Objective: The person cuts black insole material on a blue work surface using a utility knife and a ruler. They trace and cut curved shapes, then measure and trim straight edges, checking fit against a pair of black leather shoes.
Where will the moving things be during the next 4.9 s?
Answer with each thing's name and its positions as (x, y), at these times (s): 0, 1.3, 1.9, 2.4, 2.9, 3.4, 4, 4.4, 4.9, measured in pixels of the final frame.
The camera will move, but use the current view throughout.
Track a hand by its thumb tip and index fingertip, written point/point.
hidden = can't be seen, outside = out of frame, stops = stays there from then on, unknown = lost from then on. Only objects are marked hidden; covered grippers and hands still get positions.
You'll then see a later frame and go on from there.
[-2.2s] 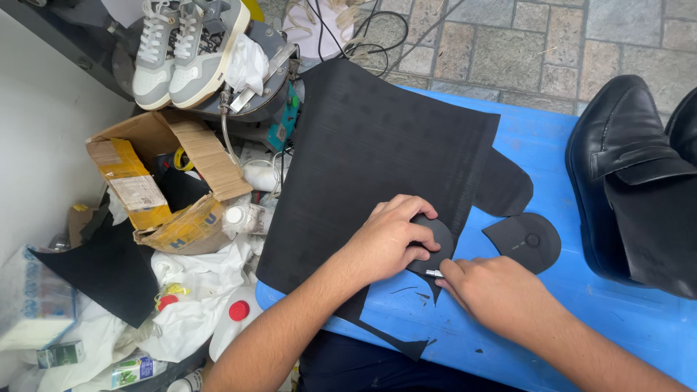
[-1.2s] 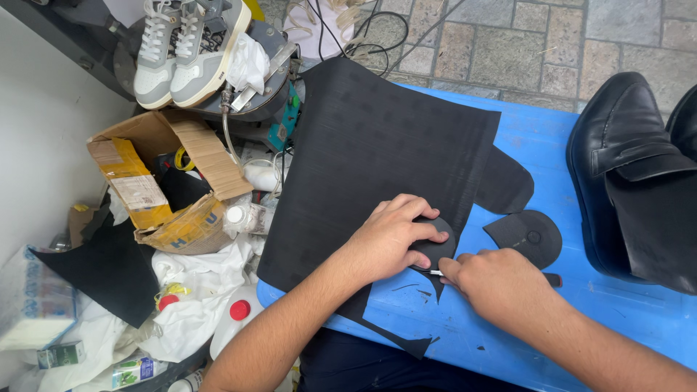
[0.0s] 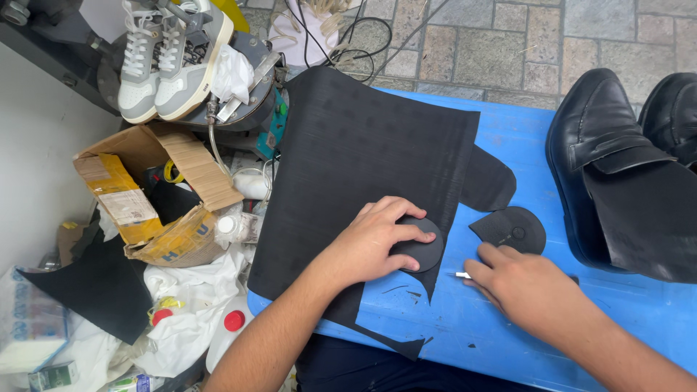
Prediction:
large black rubber sheet: (357, 180) (362, 157) (350, 158) (351, 164) (349, 168) (344, 163) (348, 163) (348, 163) (354, 172)
folding utility knife: (485, 278) (530, 283) stops
plain dark grey heel pad: (423, 244) (398, 199) (406, 196) (408, 198) (403, 200) (401, 195) (419, 210) (448, 189) (503, 173)
small triangular black scrap: hidden hidden hidden (408, 240) (402, 257) (420, 251) (447, 243) stops
left hand: (418, 273)/(435, 240) (409, 227)/(407, 177) (412, 241)/(437, 224) (404, 255)/(406, 238) (400, 247)/(396, 235) (401, 250)/(401, 234) (414, 249)/(406, 177) (441, 259)/(409, 180) (419, 256)/(411, 223)
right hand: (474, 286)/(470, 268) (431, 268)/(426, 265) (420, 259)/(424, 255) (412, 251)/(402, 250) (419, 258)/(408, 257) (436, 288)/(432, 282) (461, 207)/(458, 196) (448, 196)/(454, 158) (490, 181)/(516, 151)

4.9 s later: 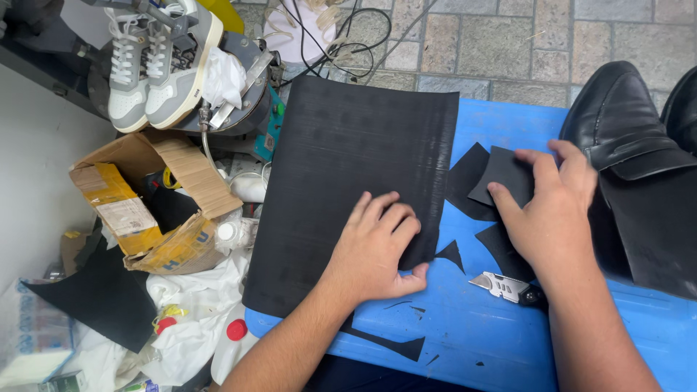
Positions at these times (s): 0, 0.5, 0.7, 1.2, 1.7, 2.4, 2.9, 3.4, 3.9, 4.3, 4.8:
large black rubber sheet: (348, 180) (348, 180) (348, 179) (350, 170) (353, 155) (355, 195) (362, 202) (370, 203) (349, 192) (341, 219) (341, 233)
folding utility knife: (523, 292) (523, 292) (523, 292) (523, 292) (523, 292) (523, 292) (523, 292) (523, 292) (523, 292) (523, 292) (531, 279)
left hand: (419, 264)/(411, 230) (437, 264)/(408, 233) (434, 237)/(423, 225) (361, 192)/(365, 201) (320, 175)/(324, 185) (318, 173)/(259, 132) (352, 185)/(368, 160) (429, 159)/(427, 99) (388, 96)/(349, 49) (363, 132)/(337, 75) (369, 213)/(391, 157)
right hand: (493, 184)/(520, 152) (431, 204)/(432, 226) (427, 210)/(434, 236) (427, 209)/(430, 235) (442, 209)/(445, 235) (444, 193)/(444, 208) (423, 222)/(415, 187) (424, 227)/(409, 203) (443, 196)/(456, 171) (445, 188)/(467, 173) (525, 298)/(542, 265)

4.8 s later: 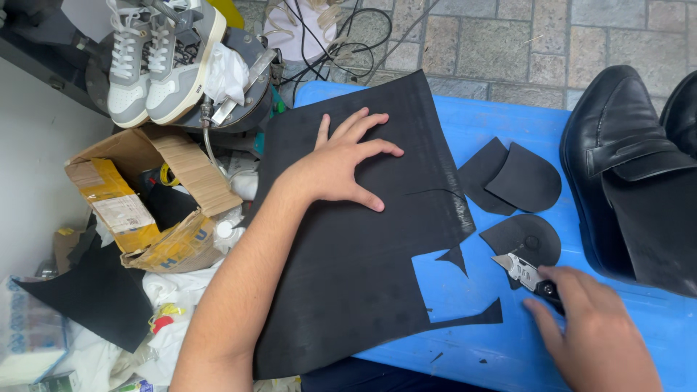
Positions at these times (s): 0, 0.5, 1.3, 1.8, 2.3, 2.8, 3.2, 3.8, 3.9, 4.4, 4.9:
folding utility knife: (539, 283) (482, 253) (408, 205) (408, 207) (422, 242) (432, 263) (446, 277) (412, 206) (411, 206) (415, 223) (434, 265)
left hand: (372, 214)/(395, 158) (385, 202)/(397, 146) (392, 193)/(398, 143) stops
right hand: (528, 301)/(545, 269) (470, 275)/(478, 249) (408, 218)/(428, 223) (409, 222)/(427, 229) (420, 258)/(439, 265) (430, 283)/(449, 289) (443, 289)/(460, 289) (413, 218)/(428, 225) (413, 219)/(428, 226) (414, 240)/(431, 247) (433, 284)/(452, 290)

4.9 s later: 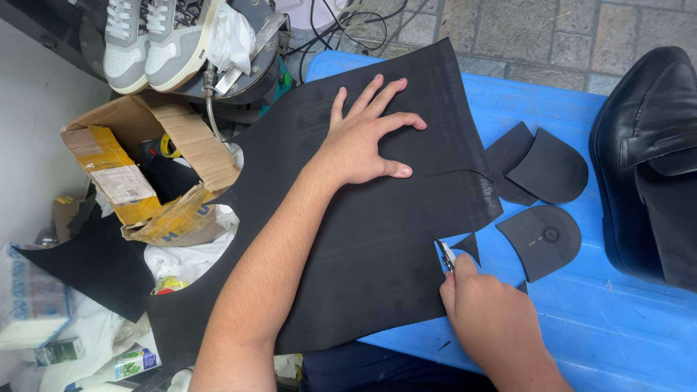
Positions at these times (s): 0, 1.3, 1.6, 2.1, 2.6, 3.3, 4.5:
large black rubber sheet: (348, 223) (345, 225) (352, 230) (360, 229) (349, 237) (359, 250) (366, 249)
folding utility knife: (449, 259) (451, 174) (451, 174) (474, 172) (562, 185) (545, 198) (545, 198)
black heel cutout with glossy edge: hidden hidden hidden hidden hidden (453, 213) (446, 195)
left hand: (405, 183)/(422, 131) (422, 178)/(426, 135) (432, 183)/(418, 138) (436, 166)/(421, 138) (418, 222)/(424, 135) (426, 258)/(419, 133) (428, 261)/(425, 131)
right hand: (447, 279)/(465, 286) (451, 178)/(453, 169) (461, 176)/(450, 169) (477, 186)/(481, 177) (499, 240)/(488, 202) (465, 239)/(446, 224) (455, 206)/(454, 197)

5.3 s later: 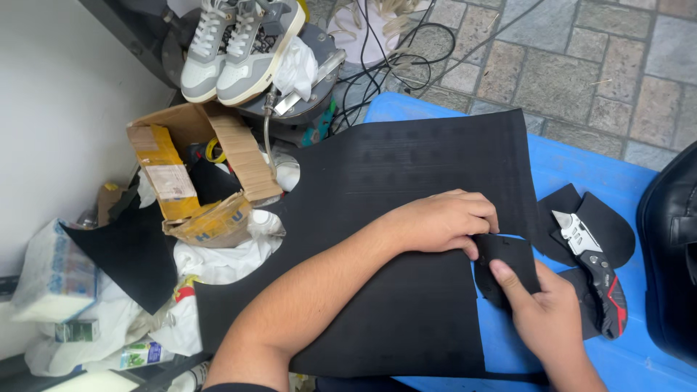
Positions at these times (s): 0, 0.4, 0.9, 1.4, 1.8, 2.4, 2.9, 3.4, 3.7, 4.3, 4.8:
large black rubber sheet: (365, 207) (357, 207) (365, 220) (344, 225) (396, 242) (351, 227) (12, 235) (209, 244) stops
folding utility knife: (594, 262) (594, 262) (594, 262) (594, 262) (594, 262) (594, 262) (594, 262) (594, 262) (609, 264) (635, 265) (696, 391)
black heel cutout with glossy edge: (505, 267) (502, 266) (487, 277) (533, 317) (533, 310) (539, 274) (516, 272) (463, 266) (446, 274) (465, 225) (550, 209)
left hand: (477, 262)/(483, 241) (475, 250)/(494, 223) (493, 205)/(483, 154) (468, 176)/(467, 147) (376, 180)/(335, 195) (329, 188)/(320, 171) (41, 222)/(7, 197) (166, 193)/(152, 180) (338, 196)/(334, 179) (483, 262)/(487, 188) (568, 233)/(549, 199)
right hand: (497, 267)/(499, 256) (499, 264)/(501, 241) (490, 282)/(511, 298) (533, 326)/(531, 305) (521, 307)/(519, 285) (521, 283)/(516, 259) (515, 280)/(528, 262) (450, 308)/(466, 262) (502, 303)/(517, 287) (596, 297)/(615, 268) outside

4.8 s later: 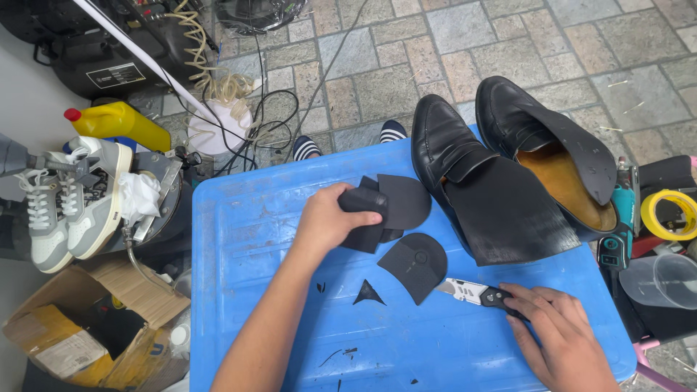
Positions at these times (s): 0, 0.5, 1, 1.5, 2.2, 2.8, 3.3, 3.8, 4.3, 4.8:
plain dark grey heel pad: (404, 201) (404, 201) (404, 201) (312, 229) (329, 217) hidden hidden hidden hidden hidden
heel pad with round emblem: (415, 264) (415, 264) (415, 264) (415, 264) (359, 260) (348, 213) stops
black heel-shaped cutout: (368, 231) (368, 231) (314, 255) (268, 253) (232, 221) (232, 221) hidden hidden hidden hidden
black heel cutout with glossy edge: (363, 204) (288, 239) (310, 248) (266, 246) (236, 216) (236, 216) hidden hidden hidden hidden
left hand: (376, 219)/(358, 197) (267, 213)/(264, 209) (297, 252)/(280, 229) (255, 231)/(255, 216) (293, 225)/(295, 207) (330, 203)/(326, 194) (371, 152)/(356, 135) (330, 142)/(312, 141) (353, 164)/(341, 147) (324, 188)/(315, 167)
right hand: (509, 324)/(511, 298) (513, 317)/(514, 303) (447, 331)/(442, 318) (297, 227)/(291, 198) (352, 247)/(357, 236) (669, 356)/(649, 339) (554, 326)/(530, 309) (522, 334)/(503, 313) (489, 224)/(509, 216) (514, 222)/(533, 247)

